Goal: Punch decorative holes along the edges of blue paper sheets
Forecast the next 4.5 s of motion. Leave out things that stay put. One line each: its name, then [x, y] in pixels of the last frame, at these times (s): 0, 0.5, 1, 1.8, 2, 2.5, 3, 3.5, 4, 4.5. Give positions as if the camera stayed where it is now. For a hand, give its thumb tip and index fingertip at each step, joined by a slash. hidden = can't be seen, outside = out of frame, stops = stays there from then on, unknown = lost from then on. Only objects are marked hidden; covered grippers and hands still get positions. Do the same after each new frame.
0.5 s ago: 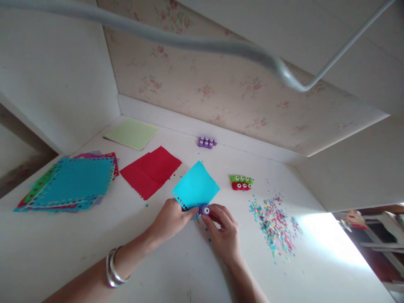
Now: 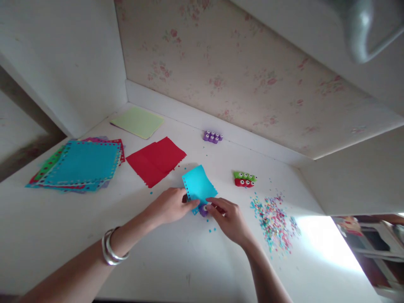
purple craft punch: [204, 210] [200, 207] [199, 207] [200, 206] [201, 206] [203, 210] [204, 214] [208, 220] [258, 173] [256, 170]
left hand: [198, 201]/[190, 208] [195, 203]/[195, 197] [192, 206]/[197, 198] [193, 205]/[197, 197] [198, 203]/[202, 195] [206, 208]/[213, 205] [195, 197]/[201, 194] [193, 192]/[197, 188] stops
right hand: [209, 206]/[204, 203] [206, 204]/[201, 206] [203, 204]/[200, 202] [202, 205]/[219, 216] [203, 206]/[216, 215] [209, 212]/[215, 214] [205, 214]/[221, 224] [206, 223]/[209, 224] [259, 176]/[254, 171] [258, 173]/[252, 171]

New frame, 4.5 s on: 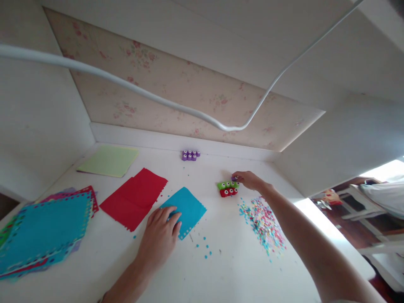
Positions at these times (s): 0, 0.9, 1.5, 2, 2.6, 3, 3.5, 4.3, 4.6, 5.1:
blue paper sheet: [185, 210] [183, 211] [180, 211] [181, 204] [184, 202] [183, 201] [186, 203] [191, 211] [184, 211] [184, 210]
purple craft punch: [194, 157] [195, 157] [198, 162] [213, 185] [200, 220] [199, 221] [199, 222] [195, 228] stops
red paper sheets: [134, 198] [134, 198] [143, 201] stops
left hand: [178, 221]/[182, 214] [173, 215]/[169, 200] [169, 215]/[167, 195] [177, 210]/[173, 204] [183, 214]/[180, 208] [181, 213]/[180, 210] [182, 218]/[182, 218] [184, 223]/[185, 221] [181, 221]/[174, 202] [183, 230]/[184, 221]
right hand: [238, 179]/[232, 179] [198, 162]/[194, 155] [198, 164]/[195, 164] [214, 185]/[212, 181] [199, 227]/[199, 217] [197, 229]/[198, 218] [196, 230]/[198, 219] [196, 231]/[196, 225] [196, 224]/[198, 226] [194, 223]/[210, 233]

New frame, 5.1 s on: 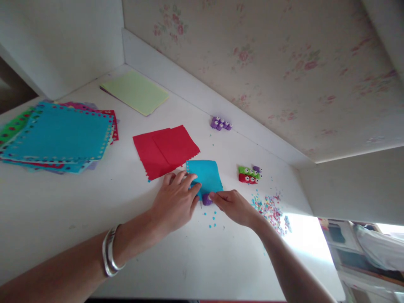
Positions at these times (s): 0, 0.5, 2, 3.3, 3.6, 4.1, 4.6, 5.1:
purple craft punch: [207, 199] [206, 199] [209, 203] [260, 164] [255, 166] stops
purple craft punch: [219, 126] [219, 126] [219, 126] [219, 126] [219, 126] [220, 126] [224, 137] [221, 172]
left hand: [198, 195]/[201, 187] [199, 195]/[202, 188] [203, 192]/[209, 186] [198, 188]/[202, 185] [198, 188]/[202, 185] [194, 181]/[193, 165] [191, 182]/[194, 170] [195, 184]/[189, 162]
right hand: [211, 194]/[225, 210] [210, 194]/[224, 206] [212, 198]/[215, 213] [262, 166]/[255, 163] [262, 169]/[250, 167] [229, 133]/[223, 121] [231, 141]/[223, 135] [224, 173]/[222, 164]

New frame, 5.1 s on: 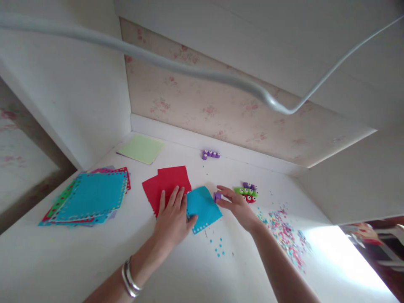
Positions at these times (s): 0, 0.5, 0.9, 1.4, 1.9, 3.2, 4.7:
blue paper sheet: [202, 208] [210, 218] [211, 206] [200, 194] [199, 194] [200, 195] [202, 208]
purple craft punch: [218, 197] [227, 214] [234, 205] [225, 217] [214, 218] [214, 217] [207, 227]
left hand: [196, 213]/[188, 194] [199, 216]/[203, 200] [210, 221]/[205, 220] [205, 209]/[202, 212] [206, 213]/[204, 218] [206, 213]/[205, 219] [196, 222]/[191, 234]
right hand: [217, 197]/[215, 190] [227, 216]/[222, 210] [232, 208]/[227, 200] [223, 223]/[223, 213] [211, 223]/[212, 214] [211, 223]/[213, 214] [212, 221]/[210, 226]

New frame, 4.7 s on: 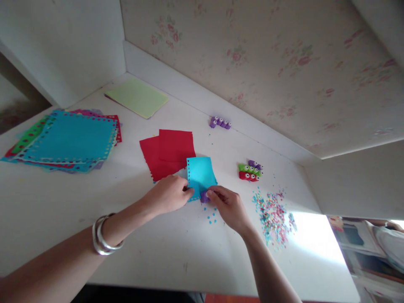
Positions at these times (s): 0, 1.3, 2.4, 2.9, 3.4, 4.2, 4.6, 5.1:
blue paper sheet: [201, 177] [202, 177] [197, 172] [197, 172] [197, 172] [197, 172] [194, 172] [201, 166]
purple craft punch: [205, 196] [204, 196] hidden hidden hidden [206, 199] [210, 197] [220, 187]
left hand: [193, 189]/[185, 200] [191, 189]/[183, 199] [231, 185]/[231, 177] [234, 189]/[237, 196] [233, 190]/[233, 192] [166, 193]/[167, 193] [179, 198]/[180, 197] [227, 195]/[225, 189]
right hand: [210, 192]/[206, 195] [208, 191]/[219, 209] unknown

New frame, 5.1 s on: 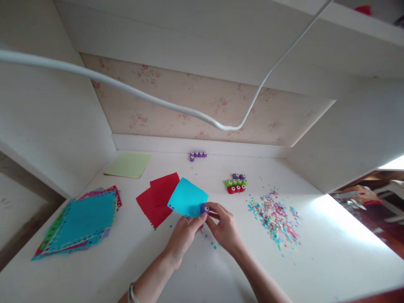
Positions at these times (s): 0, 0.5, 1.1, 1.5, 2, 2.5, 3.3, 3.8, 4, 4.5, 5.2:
blue paper sheet: [188, 199] [194, 194] [186, 194] [184, 193] [194, 203] [199, 210] [193, 197] [183, 188] [183, 188] [185, 189] [192, 194]
purple craft punch: [205, 210] [206, 206] [206, 210] [210, 205] [253, 204] [235, 172] [230, 176] stops
purple craft punch: [191, 158] [191, 158] [191, 158] [191, 158] [191, 158] [191, 158] [191, 158] [196, 162] [204, 166] [206, 205] [204, 209]
left hand: [206, 213]/[209, 209] [210, 210]/[210, 208] [195, 201]/[196, 206] [191, 200]/[191, 201] [200, 209]/[197, 212] [198, 215]/[195, 209] [194, 203]/[193, 204] [185, 196]/[185, 196] [186, 196]/[185, 195] [192, 202]/[193, 200] [195, 207]/[196, 210]
right hand: [206, 215]/[203, 208] [207, 212]/[206, 206] [208, 215]/[204, 208] [212, 210]/[209, 203] [253, 207]/[252, 202] [238, 173]/[232, 173] [216, 162]/[208, 161] [196, 162]/[193, 162] [201, 168]/[200, 165] [208, 206]/[203, 199] [202, 213]/[200, 202]

